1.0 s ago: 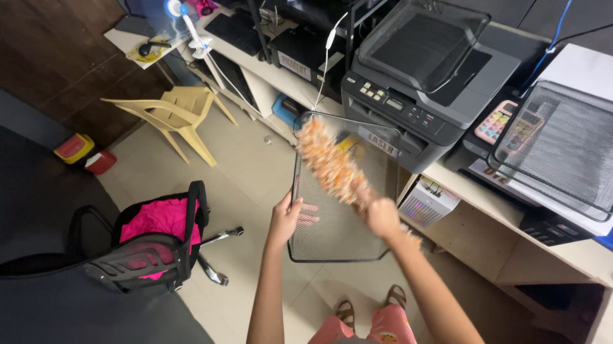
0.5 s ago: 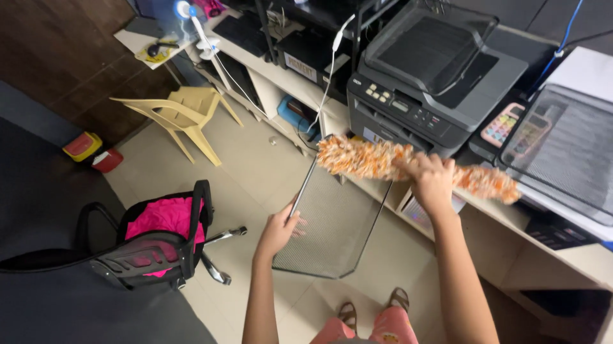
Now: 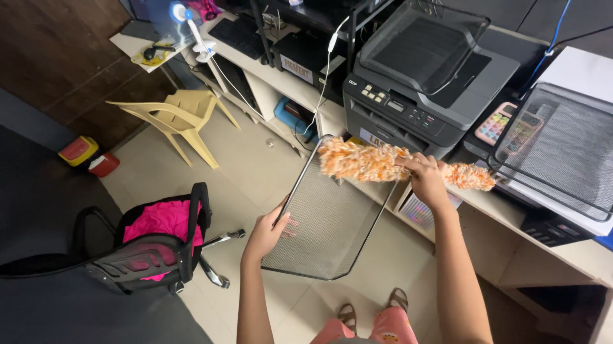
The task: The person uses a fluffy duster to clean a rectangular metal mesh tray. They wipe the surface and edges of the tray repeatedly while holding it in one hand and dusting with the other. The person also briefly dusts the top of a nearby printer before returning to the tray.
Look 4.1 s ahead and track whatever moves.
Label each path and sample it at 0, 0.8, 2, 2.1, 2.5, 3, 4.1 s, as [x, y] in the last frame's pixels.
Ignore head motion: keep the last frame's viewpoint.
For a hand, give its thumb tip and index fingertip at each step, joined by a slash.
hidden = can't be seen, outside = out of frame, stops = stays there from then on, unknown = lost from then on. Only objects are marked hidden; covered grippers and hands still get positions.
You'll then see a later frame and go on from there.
black metal mesh tray: [328, 215] [312, 193] [315, 161] [325, 169] [326, 175] [325, 168] [344, 187]
orange and white fluffy duster: [391, 164] [409, 176] [377, 170] [381, 151] [375, 157] [384, 159] [390, 178]
left hand: [288, 215]/[290, 195] [271, 209]/[270, 191] [284, 194]/[282, 182] [295, 199]/[293, 186] [298, 202]/[293, 186] [301, 197]/[296, 181] [288, 209]/[290, 195]
right hand: [412, 172]/[396, 162] [424, 194]/[417, 178] [378, 196]/[380, 179] [380, 175]/[383, 156] [377, 180]/[381, 163] [377, 188]/[383, 166] [389, 203]/[397, 173]

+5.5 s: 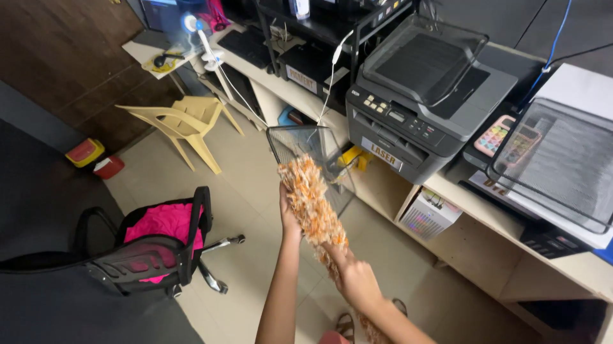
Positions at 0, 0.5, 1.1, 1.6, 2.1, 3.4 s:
black metal mesh tray: [316, 172] [320, 191] [314, 206] [309, 205] [331, 201] [330, 201]
orange and white fluffy duster: [326, 229] [363, 175] [376, 187] [409, 187] [368, 202] [315, 241]
left hand: [295, 191]/[289, 176] [283, 209]/[291, 199] [276, 222]/[284, 214] [265, 227]/[270, 214] [282, 212]/[287, 198] [274, 204]/[289, 182]
right hand: [335, 270]/[326, 242] [367, 195]/[365, 176] [377, 205]/[376, 192] [403, 206]/[403, 190] [375, 229]/[372, 212] [328, 275]/[320, 252]

